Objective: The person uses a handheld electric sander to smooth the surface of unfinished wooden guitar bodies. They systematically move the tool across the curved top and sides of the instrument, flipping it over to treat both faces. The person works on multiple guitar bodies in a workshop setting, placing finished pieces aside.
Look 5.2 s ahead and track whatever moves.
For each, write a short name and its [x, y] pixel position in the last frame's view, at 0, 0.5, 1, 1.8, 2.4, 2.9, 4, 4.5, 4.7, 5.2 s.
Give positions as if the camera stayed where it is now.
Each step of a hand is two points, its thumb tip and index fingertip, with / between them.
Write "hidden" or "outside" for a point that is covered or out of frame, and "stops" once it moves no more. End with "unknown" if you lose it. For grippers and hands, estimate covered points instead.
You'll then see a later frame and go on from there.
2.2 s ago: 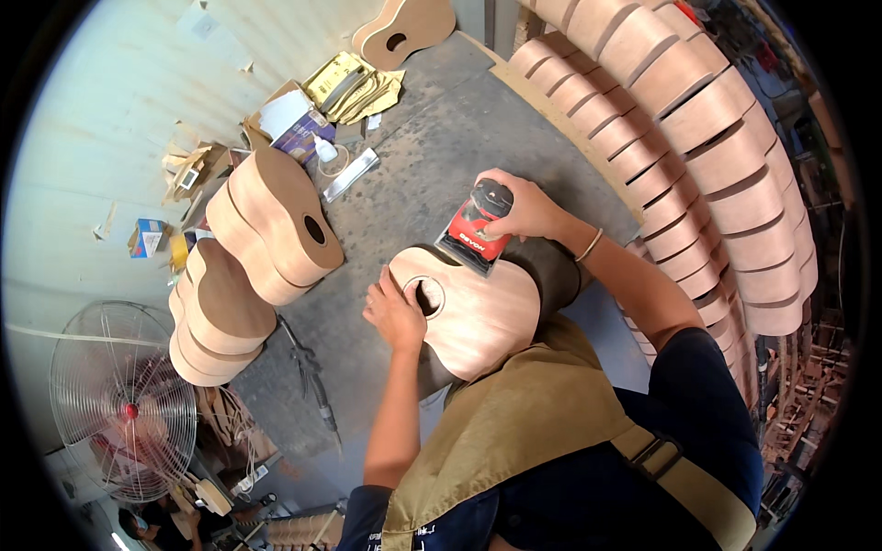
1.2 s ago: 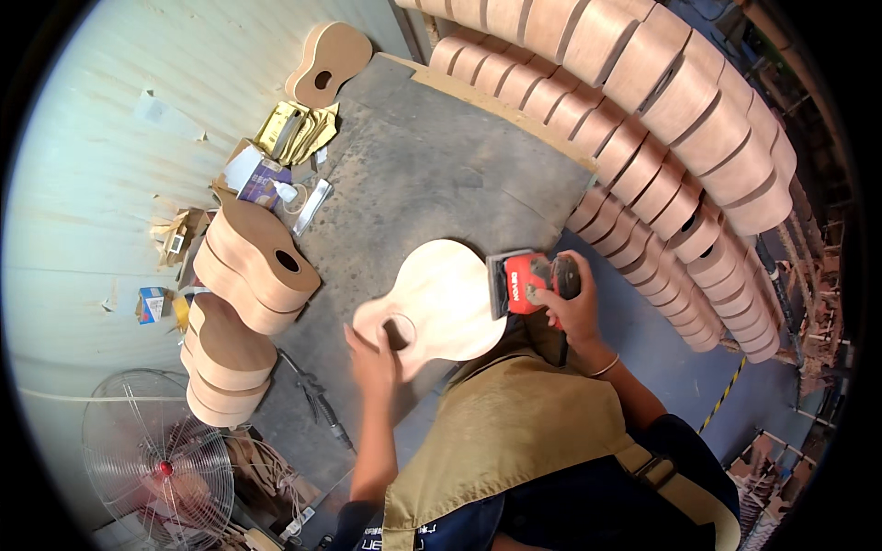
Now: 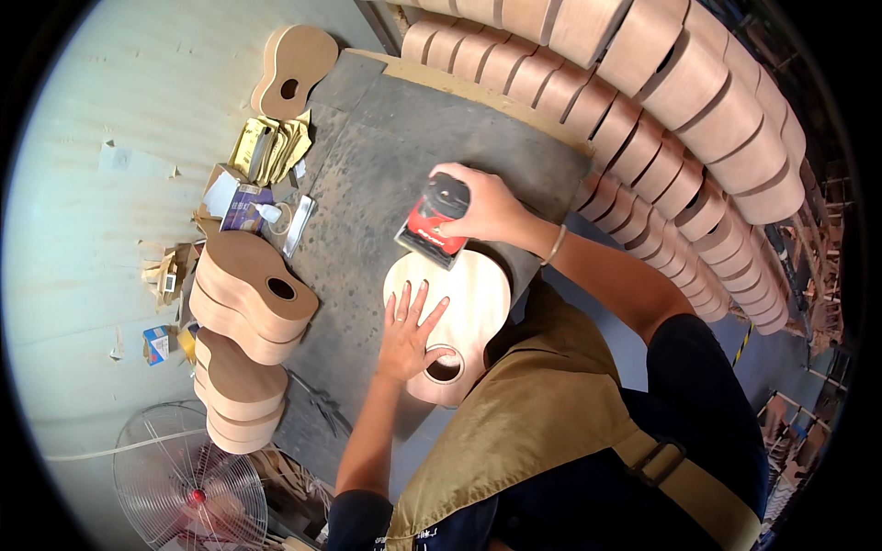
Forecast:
red and black electric sander: [434, 220] [529, 261] [541, 262] [421, 221] [514, 247] [511, 273] [499, 258] [530, 281] [551, 293] [554, 318]
right hand: [448, 225]/[442, 177] [532, 270]/[558, 233] [548, 259]/[563, 233] [426, 229]/[416, 179] [516, 261]/[544, 220] [509, 281]/[538, 247] [501, 271]/[524, 227] [538, 292]/[552, 250] [554, 306]/[576, 271] [555, 331]/[584, 300]

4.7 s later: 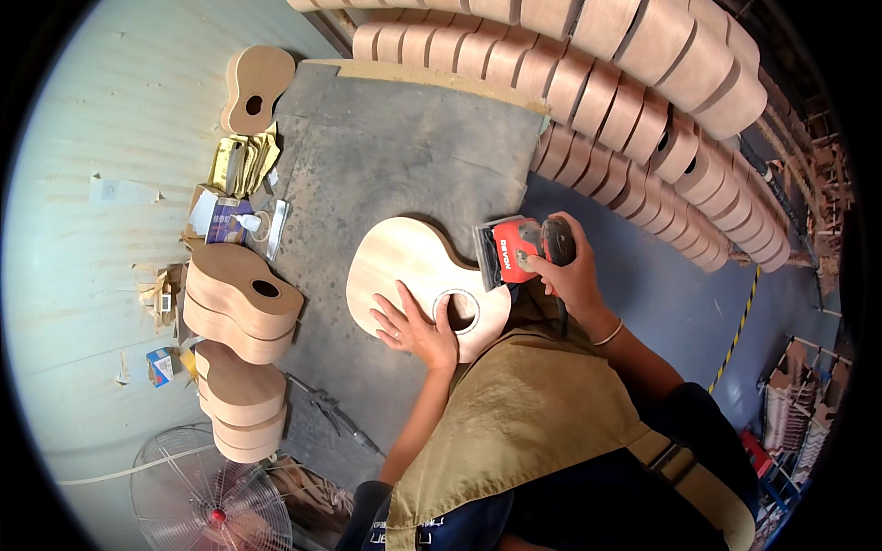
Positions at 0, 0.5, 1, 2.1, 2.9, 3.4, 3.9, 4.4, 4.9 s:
red and black electric sander: [522, 249] [531, 274] [460, 225] [536, 274] [422, 203] [433, 218] [508, 206] [510, 185] [469, 167]
unfinished wooden guitar body: [423, 285] [415, 288] [417, 286] [415, 287] [415, 287] [407, 291] [399, 295] [401, 302] [410, 303]
right hand: [528, 261]/[546, 223] [533, 287]/[559, 252] [469, 235]/[479, 182] [551, 276]/[563, 250] [429, 211]/[443, 173] [439, 230]/[452, 188] [522, 214]/[515, 165] [530, 194]/[510, 145] [495, 170]/[460, 127]

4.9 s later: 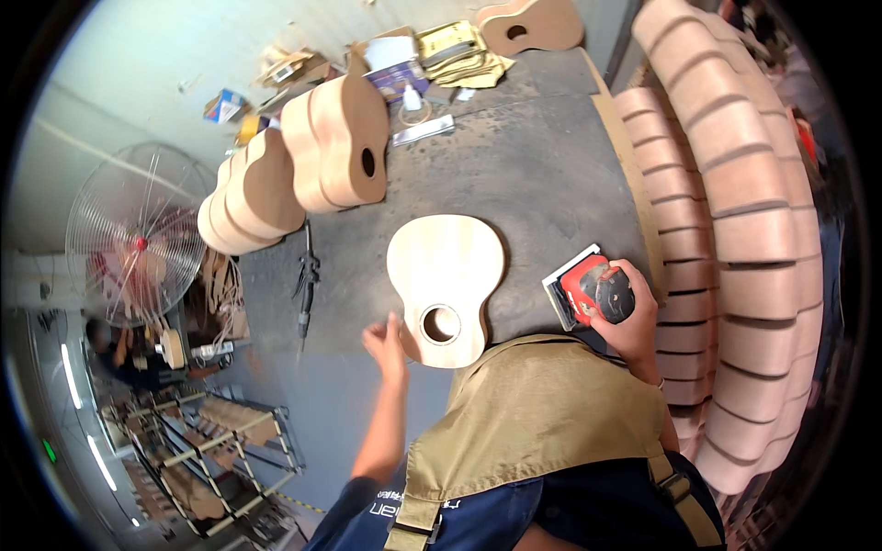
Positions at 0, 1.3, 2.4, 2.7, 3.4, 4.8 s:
red and black electric sander: [587, 288] [427, 168] [462, 251] [526, 205] [461, 174] [459, 305]
unfinished wooden guitar body: [444, 282] [488, 255] [477, 246] [482, 246] stops
left hand: [399, 310]/[388, 317] [447, 297]/[447, 297] [433, 291]/[433, 300] [428, 286]/[433, 295] [421, 281]/[436, 286] [413, 282]/[437, 287]
right hand: [595, 309]/[617, 264] [421, 172]/[420, 143] [469, 249]/[461, 218] [526, 210]/[530, 179] [459, 169]/[458, 134] [467, 320]/[456, 284]

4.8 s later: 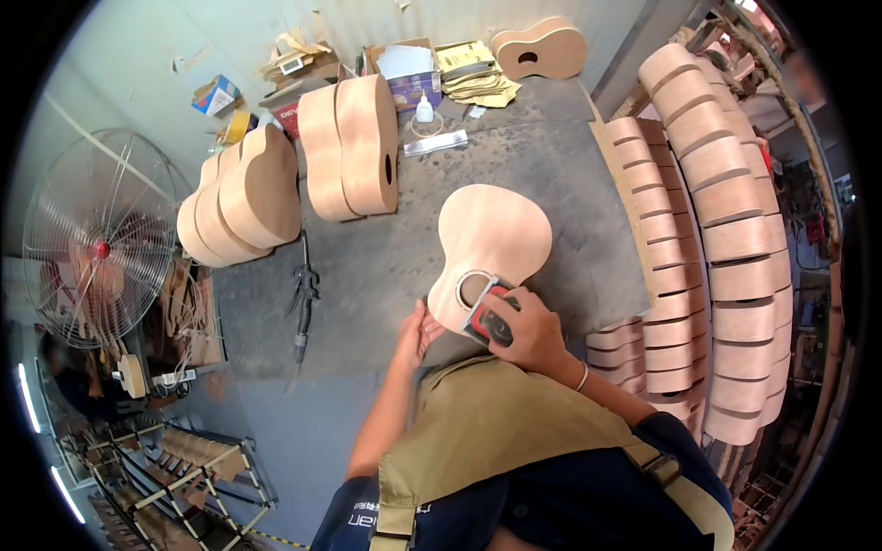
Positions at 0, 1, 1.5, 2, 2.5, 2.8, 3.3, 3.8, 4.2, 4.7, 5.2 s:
red and black electric sander: [492, 315] [614, 278] [644, 272] [600, 264] [576, 260] [596, 266] [584, 268] [600, 243] [581, 254] [620, 273] [596, 286]
unfinished wooden guitar body: [488, 256] [453, 284] [563, 279] [534, 287] [526, 288] [473, 282] [485, 280] [516, 282] [526, 289] [494, 281] [463, 285]
left hand: [418, 299]/[440, 303] [485, 296]/[466, 252] [548, 306]/[532, 246] [523, 308]/[510, 245] [509, 310]/[497, 248] [434, 318]/[416, 261] [458, 313]/[439, 253] [484, 316]/[466, 252] [510, 315]/[494, 249] [460, 318]/[442, 256] [425, 322]/[406, 262]
right hand: [498, 331]/[490, 295] [623, 277]/[634, 260] [652, 284]/[657, 236] [608, 274]/[596, 228] [587, 263]/[574, 215] [606, 277]/[608, 234] [593, 274]/[580, 228] [603, 254]/[593, 202] [584, 265]/[569, 212] [625, 281]/[629, 233] [604, 295]/[610, 255]

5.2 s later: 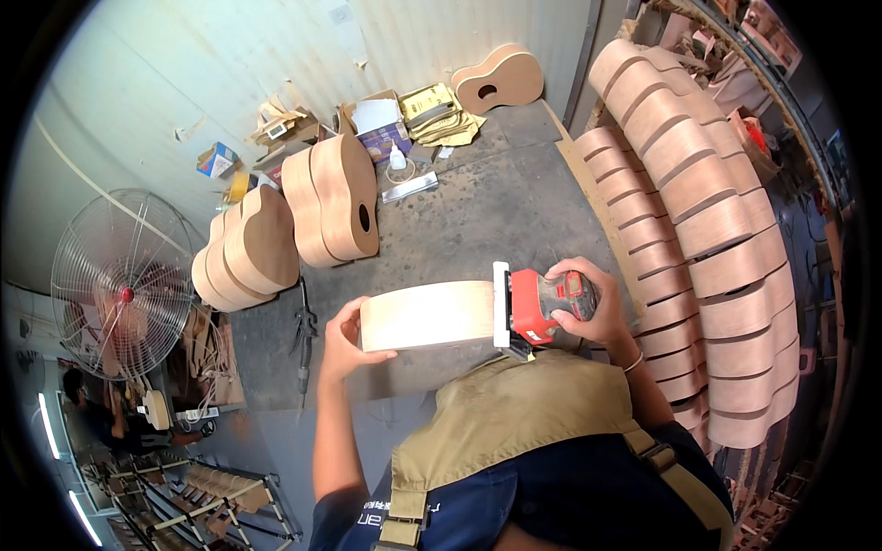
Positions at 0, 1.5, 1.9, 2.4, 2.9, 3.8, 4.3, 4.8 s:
red and black electric sander: [542, 304] [523, 290] [576, 281] [619, 342] [558, 305] [532, 301] [531, 294] [540, 293]
unfinished wooden guitar body: [430, 317] [497, 315] [481, 301] [510, 278] [501, 308] [478, 308] [471, 311] [458, 313]
left hand: [396, 352]/[378, 300] [494, 328]/[483, 281] [458, 333]/[445, 278] [463, 338]/[448, 296] [479, 335]/[469, 281] [467, 333]/[444, 279] [459, 341]/[430, 287] [442, 345]/[405, 299]
right hand: [553, 312]/[551, 272] [517, 283]/[491, 231] [591, 291]/[584, 241] [621, 349]/[638, 311] [564, 315]/[564, 274] [532, 308]/[520, 271] [533, 302]/[520, 268] [544, 303]/[533, 270]

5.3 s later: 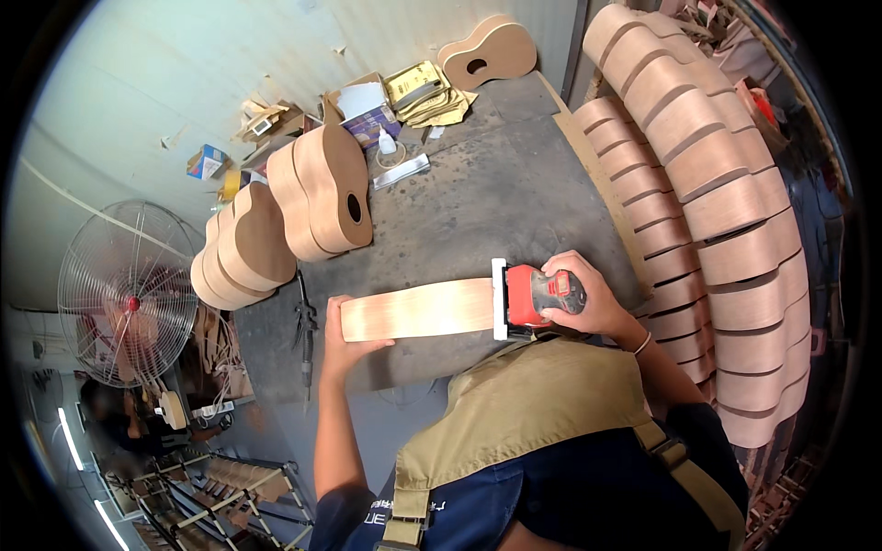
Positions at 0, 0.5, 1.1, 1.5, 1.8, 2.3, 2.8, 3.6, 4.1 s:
red and black electric sander: [535, 296] [511, 290] [541, 308] [621, 302] [602, 288] [498, 231] [499, 232] [509, 211] [515, 207]
unfinished wooden guitar body: [420, 310] [435, 299] [410, 303] [479, 252] [485, 265] [481, 291] [484, 290] [489, 286] [492, 277]
left hand: [396, 343]/[354, 305] [419, 334]/[380, 287] [431, 307]/[397, 246] [456, 279]/[436, 210] [479, 307]/[447, 254] [502, 324]/[507, 291] [498, 324]/[505, 294] [503, 333]/[501, 307] [496, 336]/[499, 311]
right hand: [544, 310]/[546, 275] [526, 300]/[515, 261] [547, 317]/[564, 281] [621, 313]/[649, 286] [605, 295]/[635, 258] [502, 256]/[497, 201] [497, 259]/[490, 205] [505, 210]/[494, 172] [516, 198]/[500, 177]

